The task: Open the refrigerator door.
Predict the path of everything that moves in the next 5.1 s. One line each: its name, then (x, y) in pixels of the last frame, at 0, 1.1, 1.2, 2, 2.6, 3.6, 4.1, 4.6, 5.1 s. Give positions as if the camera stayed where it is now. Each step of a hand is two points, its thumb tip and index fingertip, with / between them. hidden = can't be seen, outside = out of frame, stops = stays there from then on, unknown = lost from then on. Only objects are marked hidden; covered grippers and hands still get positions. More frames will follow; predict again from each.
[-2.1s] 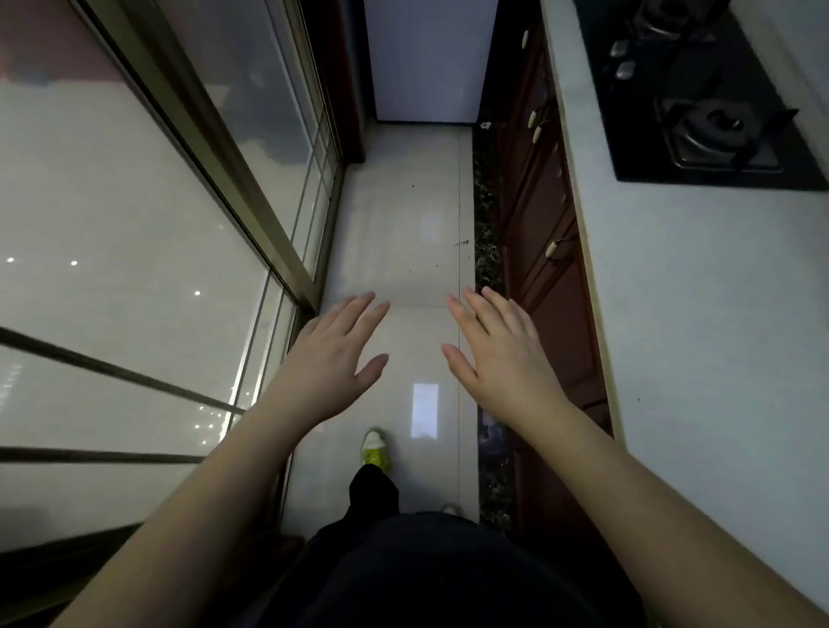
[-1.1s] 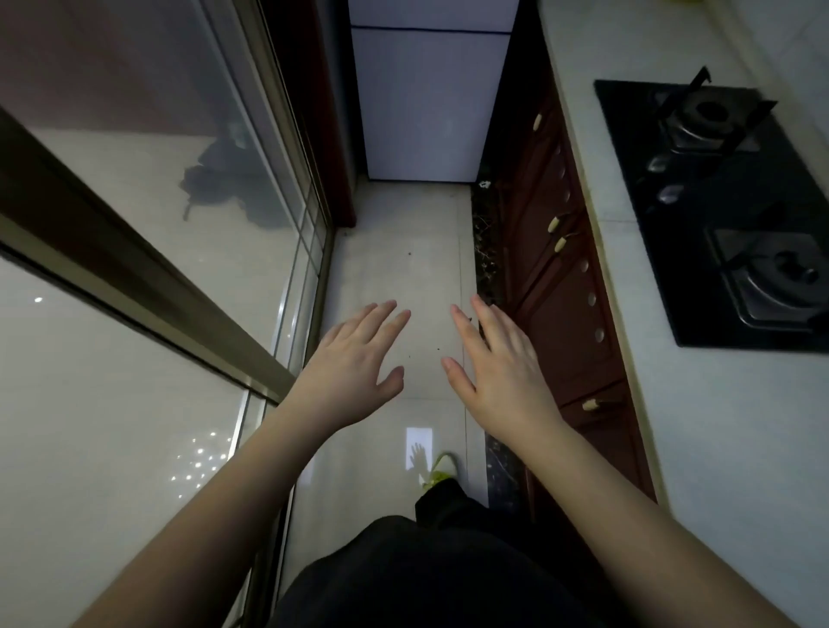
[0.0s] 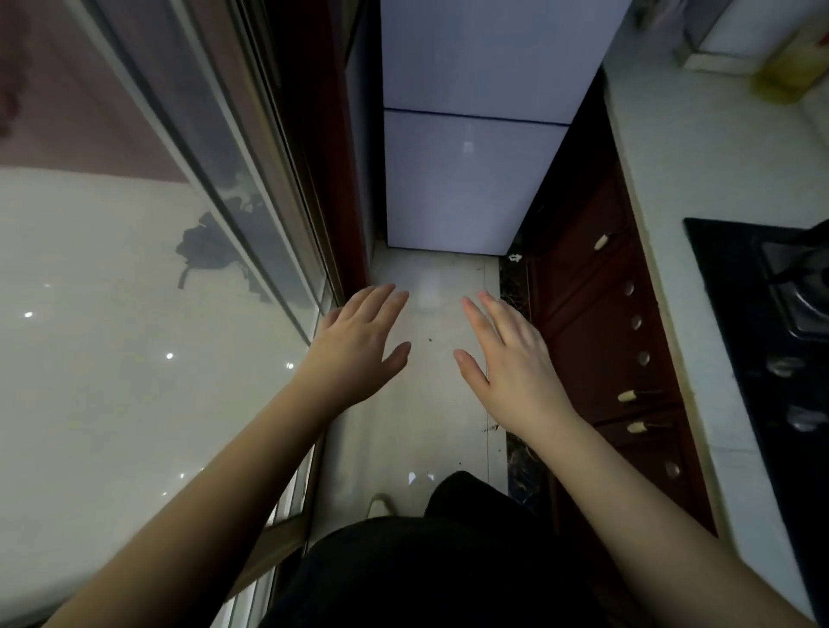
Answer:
left hand: (407, 340)/(401, 285) (432, 85)/(419, 54) (424, 65)/(411, 34) outside outside outside (516, 29)/outside (683, 46)/outside (740, 51)/outside
right hand: (461, 350)/(469, 301) (466, 88)/(471, 65) (454, 68)/(459, 44) outside outside outside (518, 12)/(507, 6) (678, 66)/(675, 41) (745, 82)/(754, 46)

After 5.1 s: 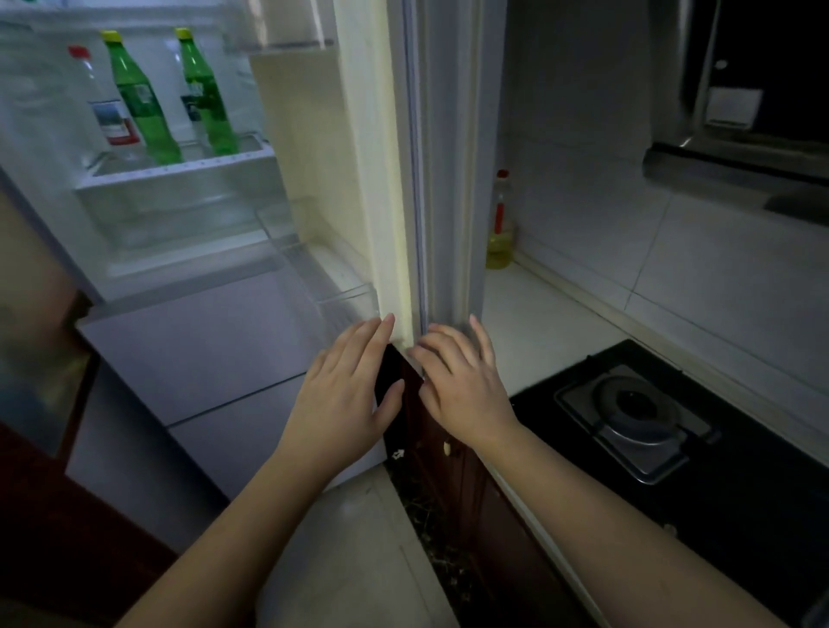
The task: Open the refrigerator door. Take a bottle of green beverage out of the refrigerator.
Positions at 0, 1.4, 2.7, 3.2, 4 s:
pale lavender refrigerator door: (369, 168) (444, 110) stops
left hand: (398, 379)/(385, 319) (108, 182)/(84, 147) (152, 98)/(102, 87) (169, 108)/(149, 98) (170, 125)/(164, 121)
right hand: (431, 373)/(417, 347) (145, 170)/(152, 145) (144, 100)/(150, 80) (161, 104)/(166, 82) (166, 109)/(172, 96)

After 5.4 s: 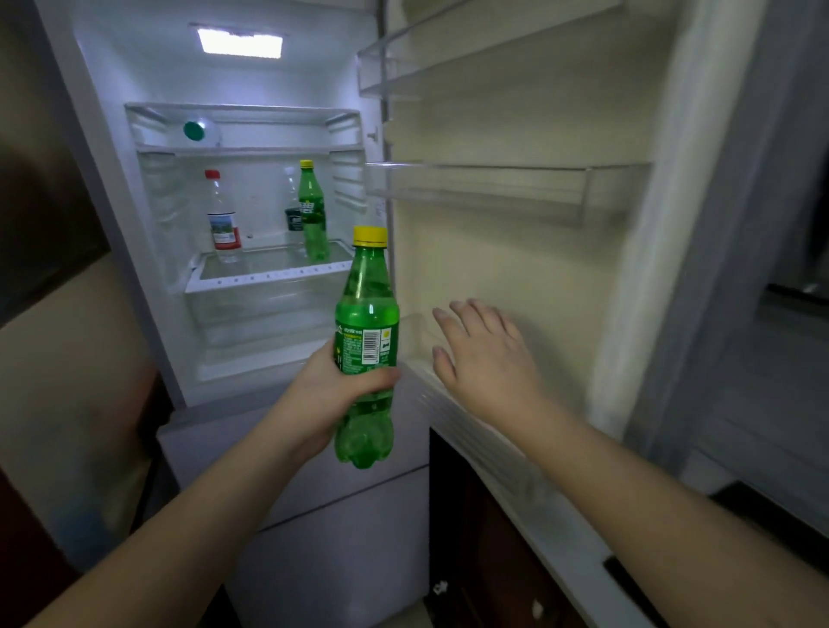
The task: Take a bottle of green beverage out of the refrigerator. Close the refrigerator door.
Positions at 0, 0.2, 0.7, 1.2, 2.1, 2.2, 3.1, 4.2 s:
pale lavender refrigerator door: (544, 220) (544, 220) (735, 252) (724, 238) (474, 318) (432, 315) (245, 220) (275, 222)
green soda bottle: (367, 352) (444, 388) (663, 449) (677, 451) (338, 539) (286, 540) (100, 411) (152, 341)
yellow bottle cap: (370, 237) (493, 263) outside outside (405, 431) (304, 430) (40, 294) (125, 240)
left hand: (405, 381)/(388, 350) (489, 427)/(461, 385) (740, 509)/(656, 439) (730, 499)/(676, 444) (411, 585)/(363, 491) (358, 582)/(322, 492) (156, 428)/(121, 404) (191, 353)/(169, 338)
right hand: (439, 348)/(446, 321) (513, 393)/(512, 355) (745, 443)/(723, 401) (707, 424)/(686, 386) (397, 504)/(395, 451) (365, 501)/(359, 445) (225, 354)/(237, 311) (220, 329)/(225, 289)

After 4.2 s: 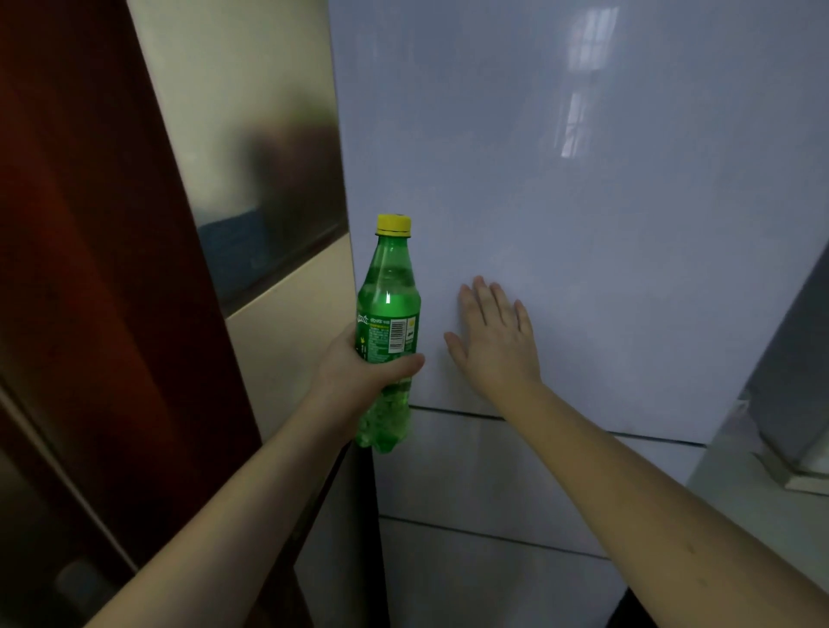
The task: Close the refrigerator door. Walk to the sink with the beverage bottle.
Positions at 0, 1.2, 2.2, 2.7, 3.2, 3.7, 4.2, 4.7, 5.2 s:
pale lavender refrigerator door: (570, 214) (540, 293) (540, 293) hidden hidden hidden hidden hidden hidden
green soda bottle: (387, 337) (623, 554) hidden hidden hidden hidden hidden hidden hidden
yellow bottle cap: (394, 224) (705, 370) hidden hidden hidden hidden hidden hidden hidden
left hand: (420, 362)/(403, 335) outside/(652, 568) unknown
right hand: (452, 330)/(469, 284) outside/(806, 549) unknown

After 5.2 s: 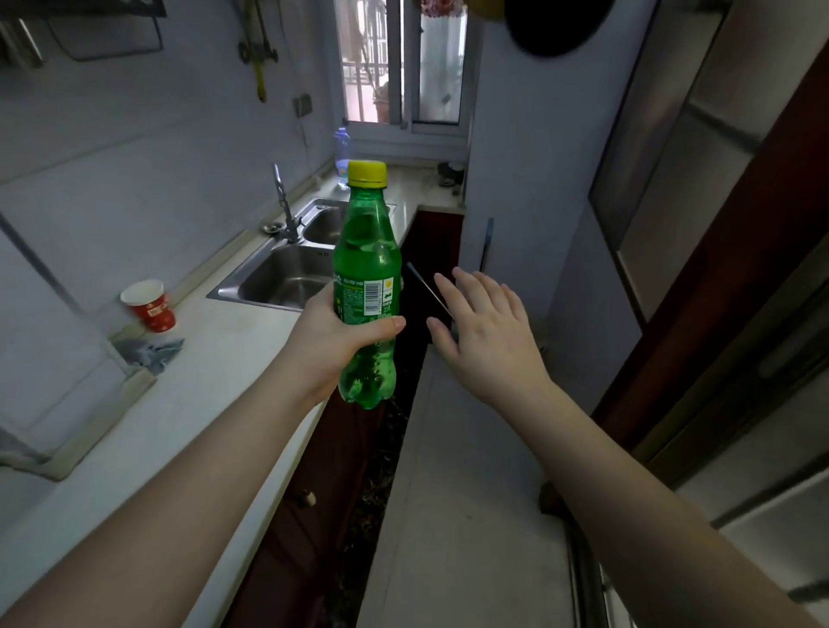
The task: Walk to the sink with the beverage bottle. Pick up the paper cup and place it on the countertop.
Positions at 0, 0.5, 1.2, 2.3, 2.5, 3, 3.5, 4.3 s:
green soda bottle: (367, 290) (377, 243) (235, 208) (132, 258) (134, 270) (144, 286) (163, 297) (226, 310)
yellow bottle cap: (367, 174) (373, 153) (209, 136) (78, 217) (85, 235) (95, 258) (114, 268) (181, 278)
red and white paper cup: (150, 306) (150, 306) (150, 306) (150, 306) (150, 306) (150, 301) (189, 296) (264, 306)
left hand: (403, 328)/(387, 290) (407, 269)/(389, 246) (268, 225)/(248, 208) (175, 253)/(137, 264) (171, 263)/(136, 276) (176, 275)/(144, 290) (200, 289)/(168, 300) (259, 303)/(229, 313)
right hand: (435, 318)/(445, 277) (426, 260)/(430, 234) (285, 218)/(284, 200) (175, 262)/(159, 252) (171, 279)/(158, 272) (168, 288)/(160, 289) (207, 289)/(209, 290) (276, 304)/(282, 311)

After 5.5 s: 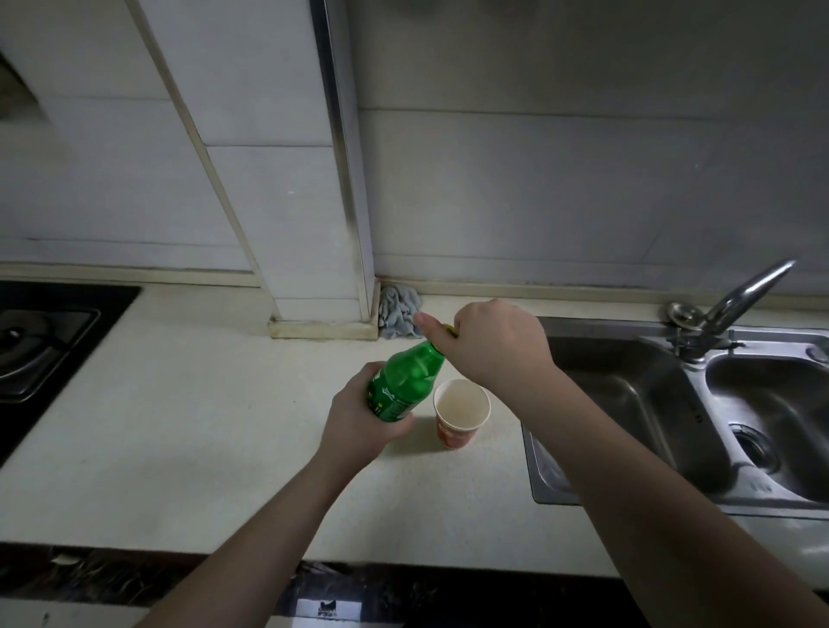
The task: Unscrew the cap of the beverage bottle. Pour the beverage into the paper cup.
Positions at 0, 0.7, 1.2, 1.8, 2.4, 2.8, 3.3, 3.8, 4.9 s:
green soda bottle: (402, 386) (399, 412) (399, 407) (403, 422) (399, 410) (393, 407) (388, 408) (379, 424) (378, 423)
yellow bottle cap: (449, 330) (442, 347) (459, 354) (441, 357) (435, 344) (434, 342) (448, 332) (486, 362) (498, 378)
left hand: (413, 416)/(401, 376) (415, 449)/(413, 398) (413, 435)/(396, 390) (418, 464)/(422, 410) (410, 449)/(411, 398) (407, 441)/(405, 387) (402, 442)/(398, 399) (381, 457)/(384, 419) (372, 456)/(375, 418)
right hand: (418, 313)/(476, 347) (419, 335)/(456, 360) (428, 337)/(479, 379) (417, 370)/(441, 361) (418, 353)/(409, 340) (422, 349)/(449, 345) (443, 340)/(429, 324) (482, 370)/(479, 355) (494, 385)/(494, 368)

